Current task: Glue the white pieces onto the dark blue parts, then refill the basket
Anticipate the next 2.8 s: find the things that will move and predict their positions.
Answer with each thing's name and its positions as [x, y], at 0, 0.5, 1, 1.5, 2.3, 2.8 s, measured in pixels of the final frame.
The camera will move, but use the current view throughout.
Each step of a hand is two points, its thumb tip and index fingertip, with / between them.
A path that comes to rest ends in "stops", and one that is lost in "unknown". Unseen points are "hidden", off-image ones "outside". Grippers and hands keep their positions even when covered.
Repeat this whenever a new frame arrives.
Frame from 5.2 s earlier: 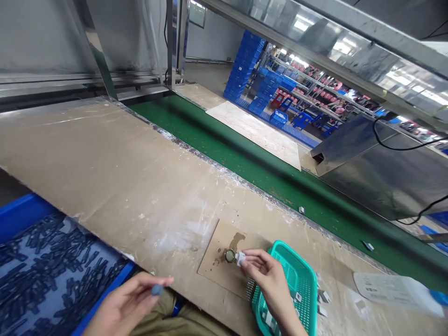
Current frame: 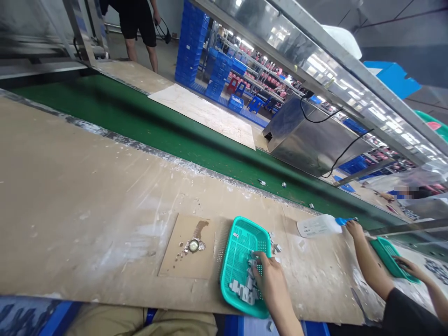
small white plastic piece: hidden [228, 255] [195, 248] [182, 272] [170, 289] [163, 302]
dark blue plastic part: hidden hidden outside [146, 290] [149, 298] [156, 304]
right hand: [257, 265]/[253, 255] [233, 254]/[230, 243] [199, 251]/[193, 247] [181, 277]/[184, 272] [166, 301]/[172, 291] [158, 315]/[172, 303]

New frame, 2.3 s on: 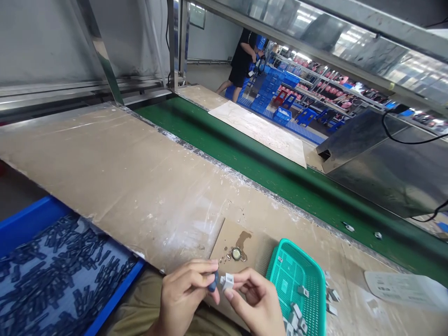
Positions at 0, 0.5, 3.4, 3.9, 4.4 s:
small white plastic piece: [228, 281] [226, 290] [325, 212] stops
dark blue plastic part: [213, 281] [219, 289] hidden hidden hidden
small white plastic piece: hidden hidden [347, 248] [268, 239] [233, 249]
left hand: [211, 276]/[212, 288] [208, 295]/[219, 293] unknown
right hand: [225, 291]/[228, 284] [223, 298]/[229, 295] [312, 247]/[298, 233] [263, 247]/[259, 244] [241, 259]/[237, 249]

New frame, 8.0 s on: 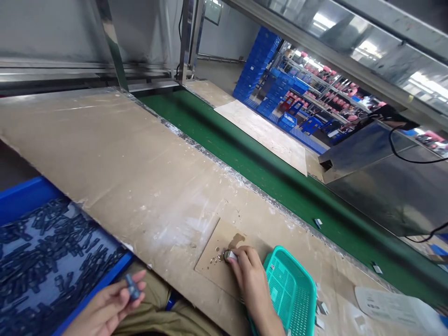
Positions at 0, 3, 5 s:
small white plastic piece: [230, 255] [354, 237] [354, 237]
small white plastic piece: hidden [233, 257] [312, 216]
left hand: [132, 295]/[136, 280] [112, 285]/[117, 275] unknown
right hand: [230, 259]/[229, 255] [234, 260]/[230, 256] [280, 335]/[277, 326]

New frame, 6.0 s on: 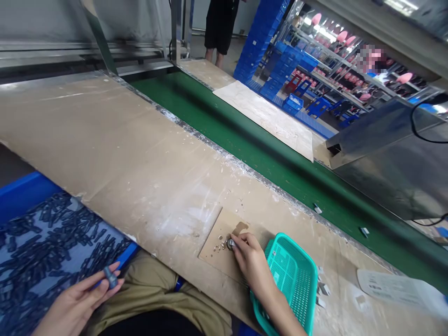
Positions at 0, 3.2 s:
small white plastic piece: [232, 242] [396, 253]
left hand: [116, 283]/[117, 271] [147, 278]/[143, 254]
right hand: [235, 245]/[228, 236] [242, 245]/[238, 235]

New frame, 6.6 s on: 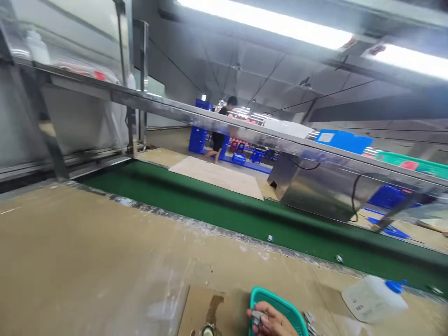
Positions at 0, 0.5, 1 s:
small white plastic piece: hidden [235, 330] [213, 326]

